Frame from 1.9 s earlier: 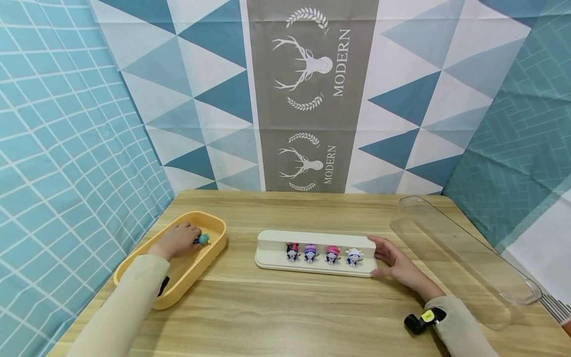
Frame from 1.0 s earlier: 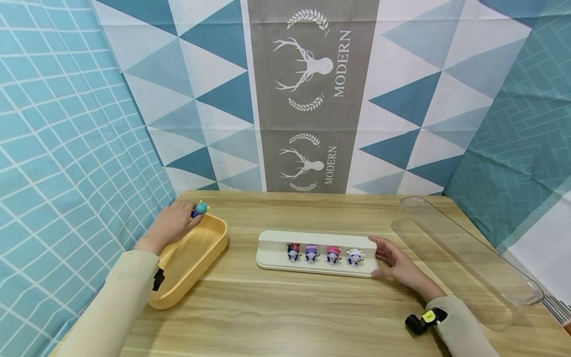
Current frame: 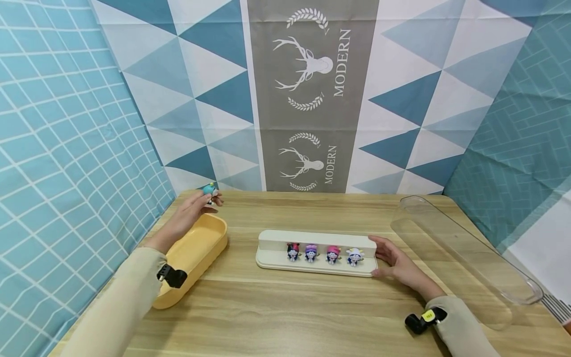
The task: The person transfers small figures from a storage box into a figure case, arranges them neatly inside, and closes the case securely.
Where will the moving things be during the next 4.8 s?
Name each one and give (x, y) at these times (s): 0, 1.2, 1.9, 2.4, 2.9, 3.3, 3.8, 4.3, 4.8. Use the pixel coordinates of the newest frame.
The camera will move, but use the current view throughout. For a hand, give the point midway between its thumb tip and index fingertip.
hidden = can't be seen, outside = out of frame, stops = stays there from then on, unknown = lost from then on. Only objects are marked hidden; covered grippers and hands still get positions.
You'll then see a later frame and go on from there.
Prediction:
small figurine with teal hat: (210, 192) (250, 208) (269, 226) (274, 240) (273, 243) (270, 242) (267, 240) (267, 244) (269, 251)
left hand: (210, 195) (247, 207) (263, 222) (266, 232) (268, 240) (266, 242) (262, 239) (263, 244) (264, 249)

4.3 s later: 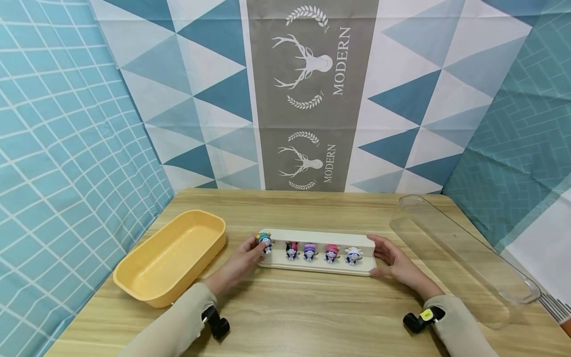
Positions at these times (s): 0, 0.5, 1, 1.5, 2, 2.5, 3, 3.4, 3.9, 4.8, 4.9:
left hand: (262, 243) (263, 248) (267, 250) (266, 250) (259, 240) (250, 244) stops
right hand: (365, 255) (365, 255) (365, 255) (365, 255) (365, 256) (365, 255) (366, 256) (365, 256) (365, 255) (380, 242) (384, 239)

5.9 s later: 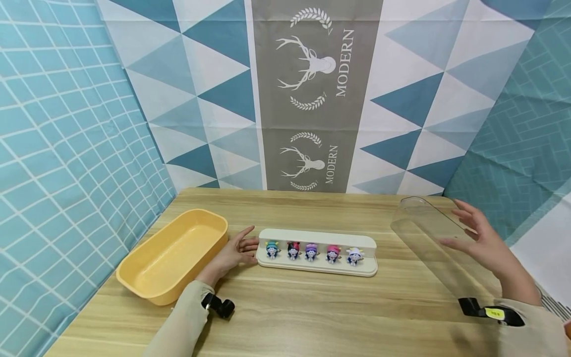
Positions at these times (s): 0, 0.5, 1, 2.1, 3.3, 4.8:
clear plastic case cover: (465, 259) (465, 259) (464, 259) (457, 256) (423, 213) (335, 224)
right hand: (448, 219) (450, 229) (443, 234) (431, 234) (400, 203) (321, 213)

